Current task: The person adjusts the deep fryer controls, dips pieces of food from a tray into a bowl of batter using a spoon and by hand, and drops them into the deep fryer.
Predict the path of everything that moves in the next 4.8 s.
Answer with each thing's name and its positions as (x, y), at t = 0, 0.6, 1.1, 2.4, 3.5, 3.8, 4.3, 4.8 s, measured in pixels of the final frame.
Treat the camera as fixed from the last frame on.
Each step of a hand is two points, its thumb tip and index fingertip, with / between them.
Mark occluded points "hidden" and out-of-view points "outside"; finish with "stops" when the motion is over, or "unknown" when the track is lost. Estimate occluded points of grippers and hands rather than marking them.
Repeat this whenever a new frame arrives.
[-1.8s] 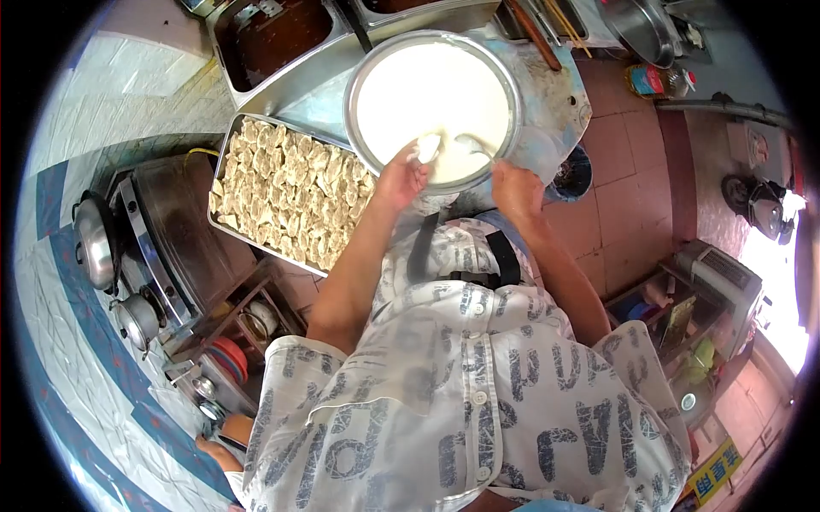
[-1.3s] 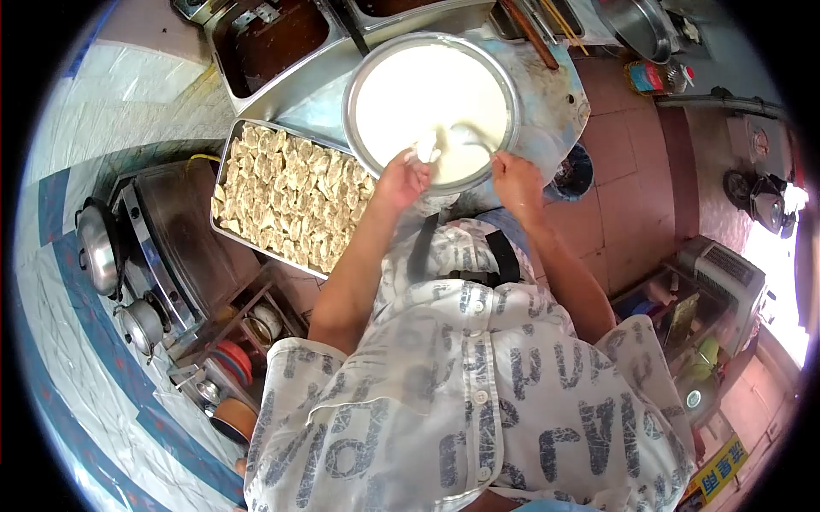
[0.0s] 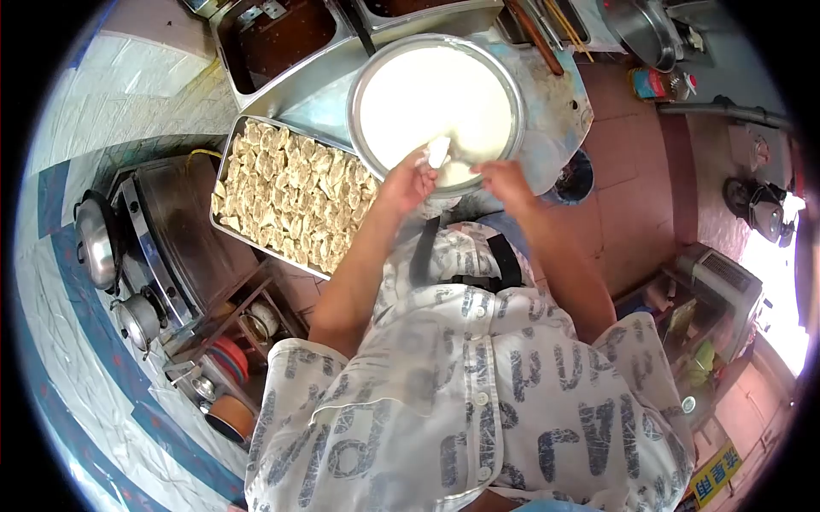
metal spoon: (461, 159) (470, 151) (468, 148) (462, 156) (476, 149) (477, 159) (482, 159) (482, 146)
pale food piece: (438, 151) (297, 60) (270, 57) hidden hidden hidden hidden hidden
pale food piece: hidden hidden hidden (316, 156) (447, 158) (442, 153) stops
left hand: (426, 148)/(433, 142) (286, 68)/(293, 61) (263, 52)/(259, 49) (322, 164)/(309, 152) (449, 172)/(436, 151) (435, 156)/(432, 149) (428, 152)/(434, 151) (426, 152)/(435, 153)
right hand: (476, 167)/(471, 171) (499, 171)/(489, 176) (498, 173)/(490, 176) (493, 179)/(488, 182) (498, 175)/(502, 181) (502, 175)/(503, 178) (504, 177)/(506, 181) (504, 169)/(506, 172)

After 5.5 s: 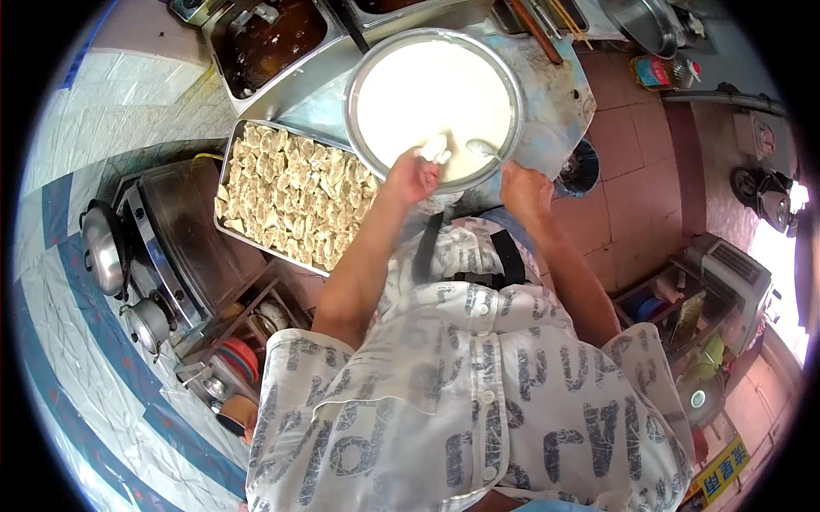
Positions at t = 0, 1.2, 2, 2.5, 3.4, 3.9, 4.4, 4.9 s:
metal spoon: (484, 150) (483, 132) (465, 152) (454, 159) (486, 140) (461, 141) (467, 153) (472, 145)
pale food piece: (436, 148) (440, 142) (439, 141) (436, 141) (268, 43) hidden hidden hidden
left hand: (425, 146)/(440, 145) (431, 149)/(429, 136) (425, 141)/(438, 135) (422, 146)/(430, 137) (267, 44)/(267, 37) (328, 184)/(318, 169) (344, 178)/(334, 163) (338, 173)/(314, 152)
right hand: (507, 170)/(511, 172) (509, 158)/(510, 162) (489, 168)/(486, 168) (477, 164)/(472, 165) (516, 168)/(506, 170) (493, 160)/(485, 164) (497, 174)/(489, 177) (502, 169)/(496, 173)

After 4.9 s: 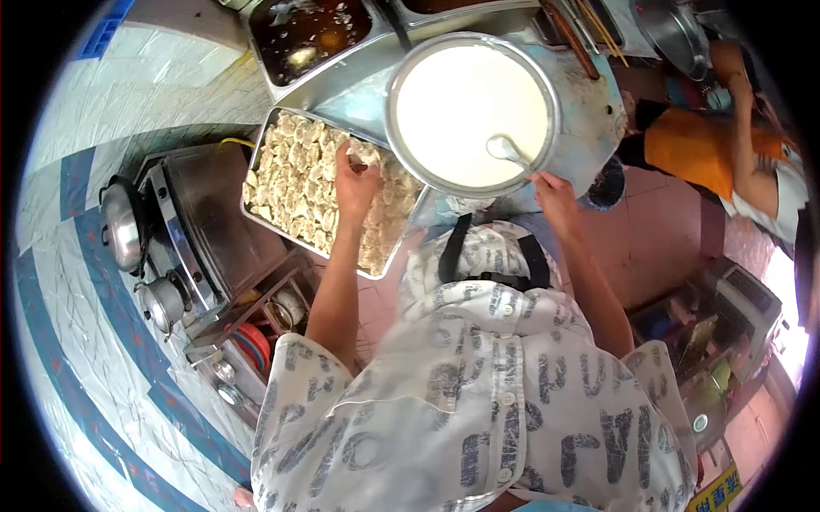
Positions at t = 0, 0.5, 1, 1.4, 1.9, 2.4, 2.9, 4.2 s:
metal spoon: (507, 151) (527, 148) (507, 161) (517, 158) (519, 160) (520, 150) (524, 135) (522, 147)
pale food piece: (360, 152) (472, 159) (489, 160) (482, 148) (475, 153) (474, 155) (480, 150) (473, 151)
left hand: (375, 167)/(353, 144) (474, 166)/(467, 154) (491, 170)/(482, 154) (473, 146)/(471, 146) (468, 147)/(477, 151) (465, 150)/(471, 153) (478, 157)/(473, 142) (463, 145)/(471, 153)
right hand: (536, 176)/(529, 180) (555, 170)/(555, 173) (535, 182)/(536, 187) (540, 174)/(540, 176) (540, 180)/(542, 180) (540, 175)/(544, 179) (544, 166)/(546, 170) (540, 170)/(542, 168)

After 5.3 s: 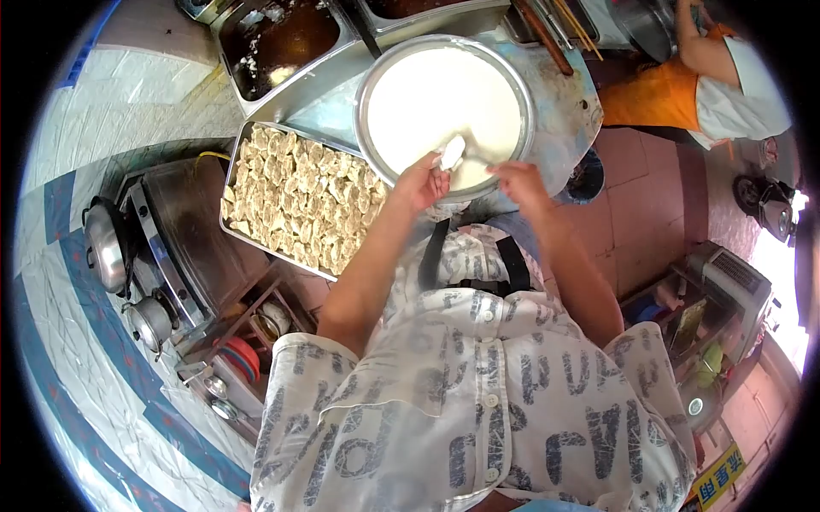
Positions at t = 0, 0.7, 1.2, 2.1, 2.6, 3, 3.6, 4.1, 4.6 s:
metal spoon: (474, 156) (484, 152) (484, 145) (469, 157) (472, 157) (471, 157) (490, 152) (485, 163) (486, 164)
pale food piece: (452, 152) (291, 44) (278, 51) hidden hidden hidden hidden hidden hidden
pale food piece: hidden hidden hidden hidden hidden (359, 170) (390, 162) (456, 162) (451, 158)
left hand: (440, 149)/(448, 154) (283, 44)/(285, 45) (282, 49)/(279, 48) (354, 183)/(348, 178) (365, 175)/(350, 171) (365, 175)/(349, 167) (395, 173)/(390, 159) (459, 173)/(450, 154) (446, 160)/(445, 153)
right hand: (495, 167)/(490, 171) (515, 173)/(504, 177) (515, 171)/(507, 171) (502, 177)/(494, 178) (505, 180)/(497, 181) (504, 180)/(497, 181) (521, 172)/(523, 172) (508, 181)/(513, 187) (516, 177)/(517, 181)

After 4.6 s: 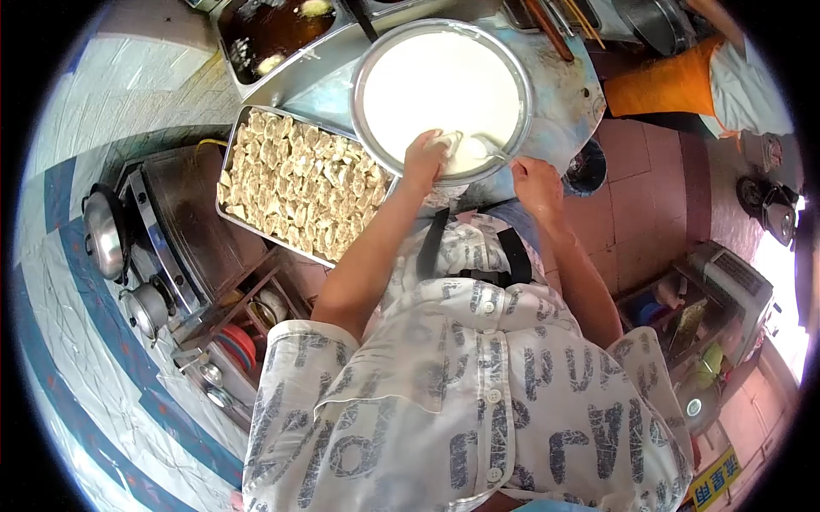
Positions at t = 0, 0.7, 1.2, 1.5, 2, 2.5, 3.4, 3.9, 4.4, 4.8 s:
metal spoon: (484, 148) (468, 146) (489, 144) (490, 124) (469, 135) (463, 140) (467, 110) (486, 138) (483, 130) (466, 136)
pale food piece: (450, 142) (448, 146) (446, 141) (448, 141) (445, 139) (442, 141) (441, 128) (264, 41) hidden hidden
left hand: (444, 144)/(443, 138) (441, 139)/(447, 138) (435, 137)/(443, 135) (437, 135)/(448, 134) (435, 135)/(449, 135) (432, 137)/(443, 135) (427, 129)/(439, 123) (256, 41)/(262, 34) (273, 117)/(262, 111) (367, 173)/(361, 160)
right hand: (515, 162)/(516, 166) (503, 164)/(504, 163) (515, 163)/(516, 161) (518, 148)/(520, 153) (502, 158)/(502, 158) (500, 163)/(500, 163) (496, 137)/(486, 137) (515, 160)/(506, 164) (515, 154)/(505, 158) (498, 156)/(490, 160)

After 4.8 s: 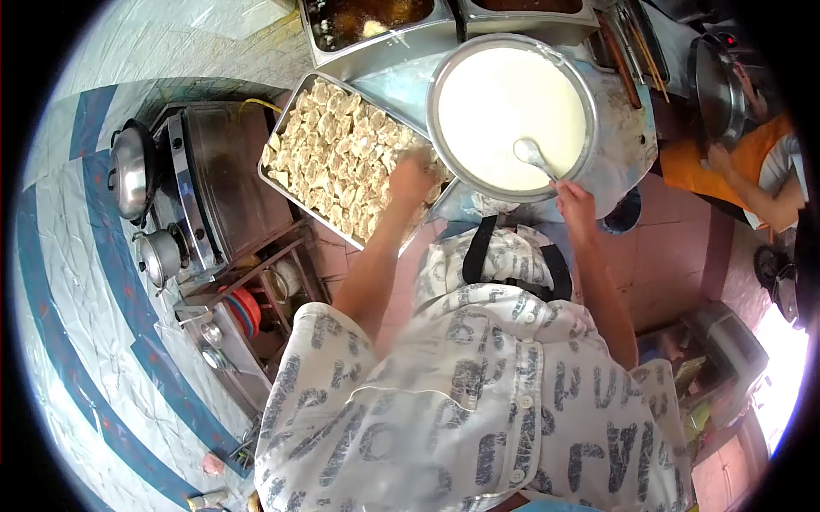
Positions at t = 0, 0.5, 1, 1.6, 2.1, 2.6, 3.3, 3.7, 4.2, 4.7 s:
metal spoon: (533, 156) (538, 165) (542, 157) (555, 169) (551, 167) (555, 169) (541, 165) (557, 174) (547, 165) (537, 163)
pale food piece: hidden hidden (445, 146) (524, 167) (516, 157) (516, 158) (513, 158) (513, 155) (519, 149) (521, 145)
left hand: (431, 168)/(426, 155) (435, 162)/(424, 145) (445, 157)/(444, 141) (523, 172)/(518, 157) (512, 153)/(515, 153) (507, 150)/(514, 154) (506, 149)/(515, 153) (502, 150)/(510, 152) (509, 146)/(519, 143) (510, 143)/(518, 141)
right hand: (559, 182)/(550, 184) (564, 192)/(555, 192) (566, 187)/(558, 189) (571, 195)/(571, 201) (575, 189)/(575, 190) (573, 194)/(574, 197) (571, 190)/(566, 192) (571, 200)/(571, 205) (565, 188)/(565, 189) (549, 172)/(544, 174)

